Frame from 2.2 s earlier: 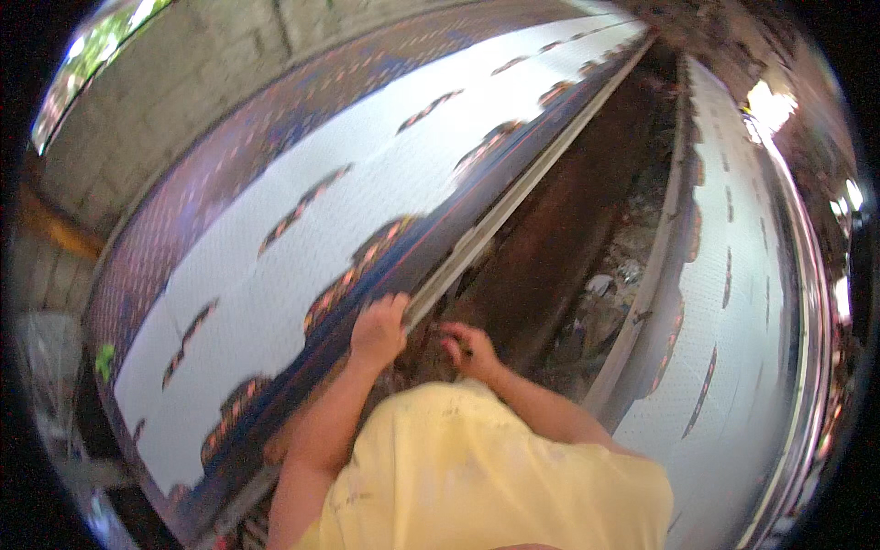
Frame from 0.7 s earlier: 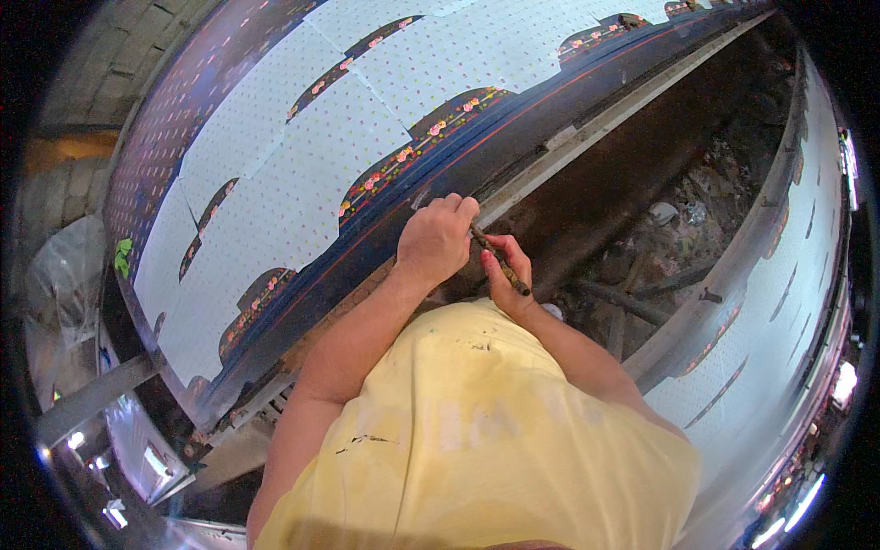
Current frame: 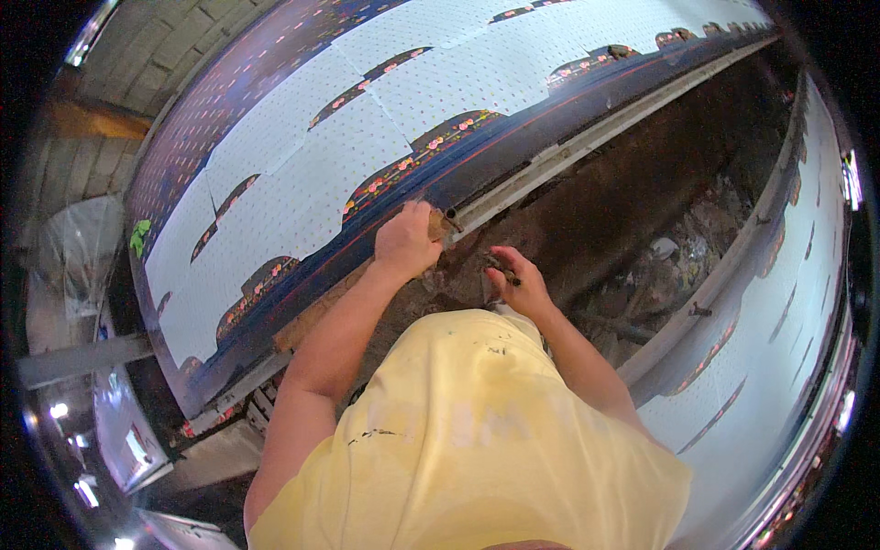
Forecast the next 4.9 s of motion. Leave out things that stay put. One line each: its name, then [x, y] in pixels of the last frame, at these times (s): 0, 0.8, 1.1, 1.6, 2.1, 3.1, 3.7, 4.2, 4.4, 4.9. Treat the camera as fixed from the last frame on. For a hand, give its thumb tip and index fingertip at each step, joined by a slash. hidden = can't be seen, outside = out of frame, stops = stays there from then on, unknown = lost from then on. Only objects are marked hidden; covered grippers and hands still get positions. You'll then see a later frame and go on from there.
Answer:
wooden stick: [360, 282] [359, 286] [358, 280] [361, 284] [375, 279] [330, 174] [546, 158] [541, 165] stops
L-shaped metal socket wrench: [506, 271] [470, 236] [478, 238] [500, 231] [520, 227] [599, 144] [635, 58] [629, 63] [640, 91] [631, 115]
small metal rail clamp: [619, 51] [619, 51] [619, 51] [619, 51] [619, 51] [619, 51] [619, 51] [628, 68] [645, 86] [631, 106]
left hand: [440, 240]/[430, 217] [430, 253]/[410, 235] [421, 259]/[400, 241] [423, 261]/[403, 239] [431, 265]/[426, 232] [351, 185]/[331, 164] [592, 156]/[579, 130] [576, 162]/[566, 136] stops
right hand: [491, 266]/[491, 250] [464, 261]/[469, 249] [475, 263]/[484, 253] [477, 228]/[479, 236] [502, 232]/[500, 242] [583, 151]/[580, 132] [622, 68]/[622, 55] [616, 75]/[614, 65] [623, 98]/[622, 88] [619, 125]/[617, 108]

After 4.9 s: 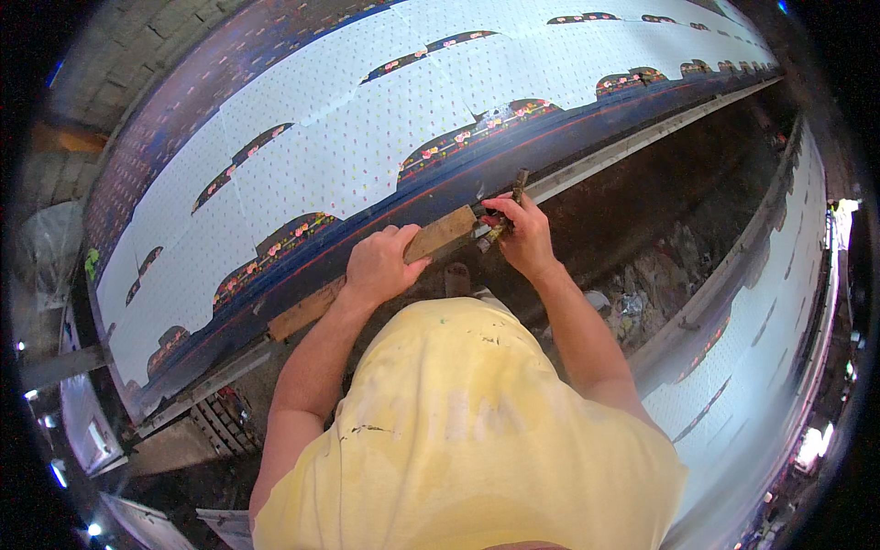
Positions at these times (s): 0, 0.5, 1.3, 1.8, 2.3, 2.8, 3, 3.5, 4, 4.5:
L-shaped metal socket wrench: [509, 209] [505, 209] [491, 202] [499, 207] [579, 274] [550, 245] [537, 240] [496, 255] [520, 258] [499, 254]
small metal rail clamp: [487, 214] [485, 218] [481, 220] [479, 211] [478, 214] [481, 215] [482, 226] stops
left hand: [426, 263]/[417, 232] [426, 262]/[418, 231] [425, 264]/[414, 232] [463, 239]/[463, 197] [460, 236]/[446, 219] [460, 236]/[456, 205] [473, 229]/[491, 186] [475, 214]/[480, 202] stops
right hand: [492, 220]/[487, 202] [497, 225]/[484, 208] [493, 221]/[477, 205] [491, 224]/[480, 192] [527, 256]/[530, 253] [522, 234]/[522, 235] [519, 231]/[517, 220] [497, 257]/[499, 235] [514, 269]/[530, 239] [500, 255]/[502, 237]

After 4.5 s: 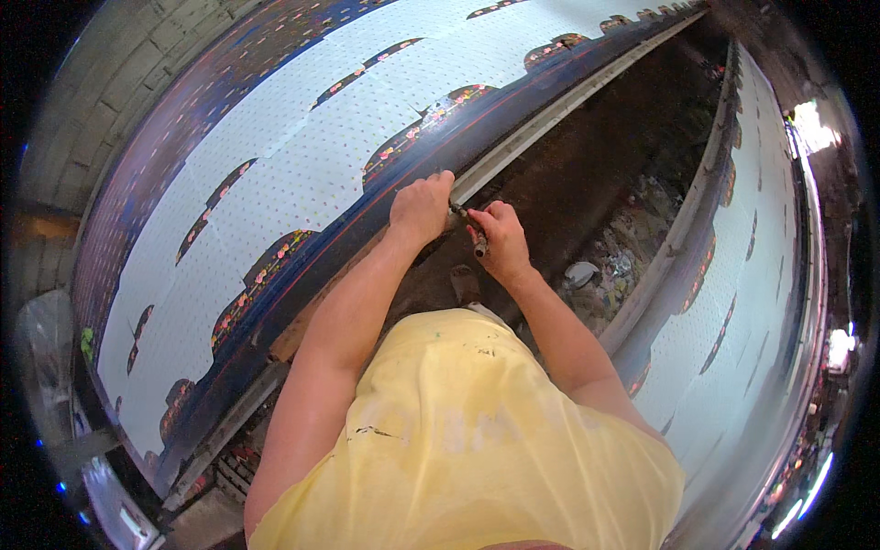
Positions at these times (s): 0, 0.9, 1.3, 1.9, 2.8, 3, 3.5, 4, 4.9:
right hand: [474, 231]/[471, 213] [460, 226]/[455, 223] [460, 226]/[457, 221] [458, 228]/[459, 217] [468, 217]/[453, 234] [475, 213]/[450, 232] [471, 207]/[455, 225] [472, 210]/[463, 216] [462, 229]/[462, 211]

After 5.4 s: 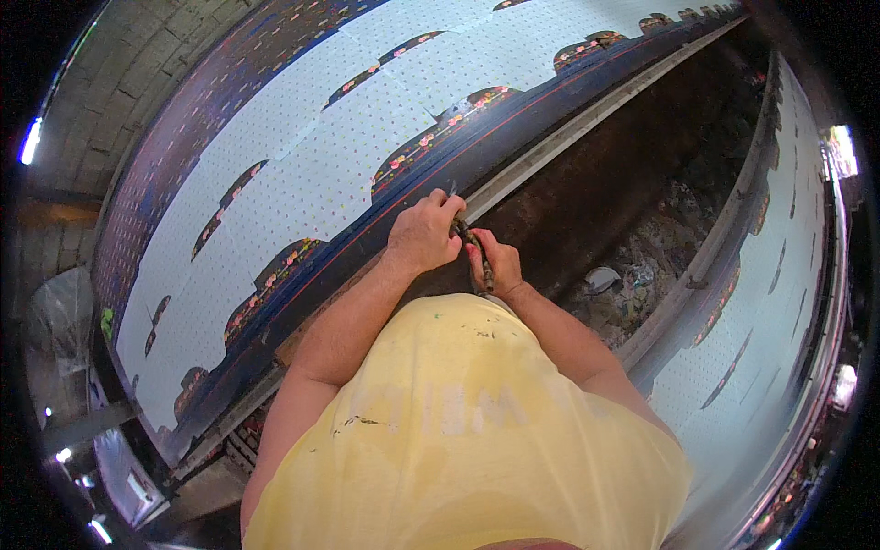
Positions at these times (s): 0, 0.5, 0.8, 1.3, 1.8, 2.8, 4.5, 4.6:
wooden stick: [360, 286] [359, 282] [360, 281] [358, 280] [366, 287] [290, 228] [534, 160] [532, 157]
L-shaped metal socket wrench: [480, 253] [479, 243] [515, 288] [582, 182] [567, 196] [543, 192] [620, 106] [619, 105]
small metal rail clamp: [597, 43] [597, 43] [597, 43] [597, 43] [597, 43] [597, 43] [622, 93] [620, 93]
left hand: [453, 235]/[459, 205] [449, 233]/[456, 207] [446, 231]/[449, 205] [437, 239]/[425, 220] [438, 245]/[424, 222] [312, 232]/[288, 228] [559, 159]/[543, 135] [559, 158]/[543, 134]
right hand: [467, 243]/[470, 231] [485, 225]/[463, 237] [507, 276]/[507, 273] [568, 188]/[565, 189] [552, 201]/[550, 203] [530, 202]/[527, 189] [608, 111]/[607, 97] [605, 113]/[605, 98]

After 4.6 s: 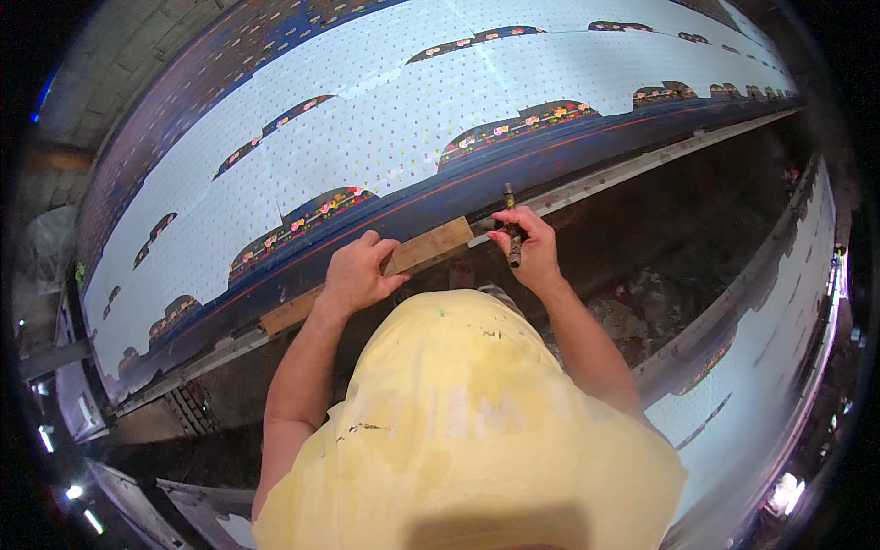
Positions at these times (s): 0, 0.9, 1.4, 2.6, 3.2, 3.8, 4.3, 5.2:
L-shaped metal socket wrench: [513, 227] [485, 221] [506, 245] [502, 266] [497, 253] [501, 254] [506, 265] [491, 256]
small metal rail clamp: [499, 224] [472, 221] [484, 221] [476, 231] stops
left hand: [405, 279]/[395, 248] [403, 272]/[397, 236] [464, 237]/[476, 192] [463, 231]/[472, 212] stops
right hand: [489, 233]/[494, 215] [483, 227]/[474, 208] [496, 245]/[499, 216] [485, 268]/[481, 249] [504, 264]/[500, 249] [492, 238]/[480, 240] [498, 264]/[500, 253] [490, 255]/[494, 241]

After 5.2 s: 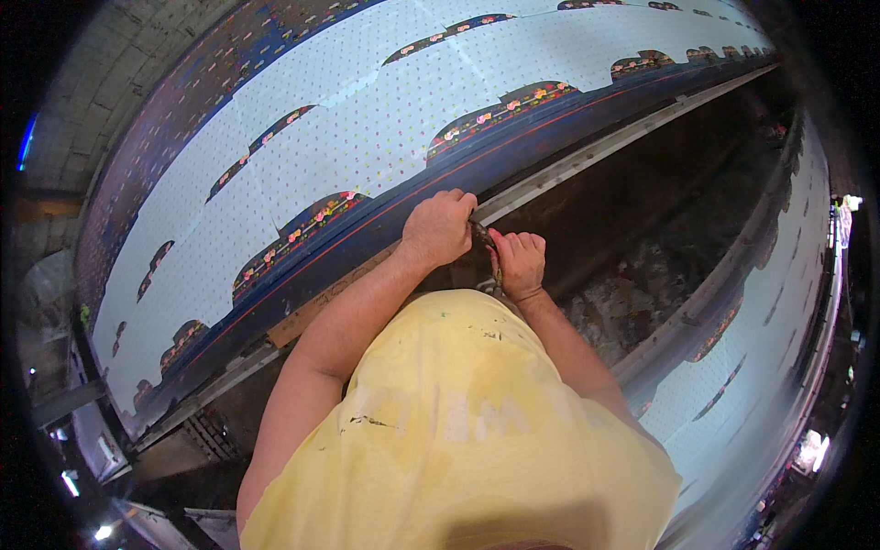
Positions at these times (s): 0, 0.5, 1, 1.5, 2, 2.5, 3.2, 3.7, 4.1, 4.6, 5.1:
wooden stick: [367, 272] [367, 272] [368, 272] [368, 276] [380, 266] [389, 245] [459, 189] [574, 163] [577, 159] [570, 160] [552, 175]
L-shaped metal socket wrench: [491, 247] [500, 255] [510, 266] [568, 221] [548, 241] [555, 251] [644, 114] [656, 62] [661, 69] [658, 110] [656, 131]
small metal rail clamp: hidden hidden hidden [646, 61] [646, 61] [646, 61] [646, 61] [646, 61] [660, 66] [659, 111] [654, 127]
left hand: [464, 226]/[468, 209] [460, 231]/[468, 212] [458, 233]/[463, 212] [451, 242]/[438, 221] [450, 252]/[437, 230] [436, 259]/[439, 210] [514, 174]/[506, 132] [621, 150]/[611, 132] [620, 146]/[609, 122] [623, 143]/[611, 118] [597, 159]/[592, 131]
right hand: [491, 247]/[493, 232] [487, 244]/[480, 252] [495, 260]/[487, 270] [555, 217]/[550, 206] [532, 238]/[524, 231] [539, 246]/[535, 239] [643, 111]/[640, 97] [656, 74]/[646, 57] [650, 71]/[649, 61] [649, 124]/[649, 110] [657, 147]/[647, 124]

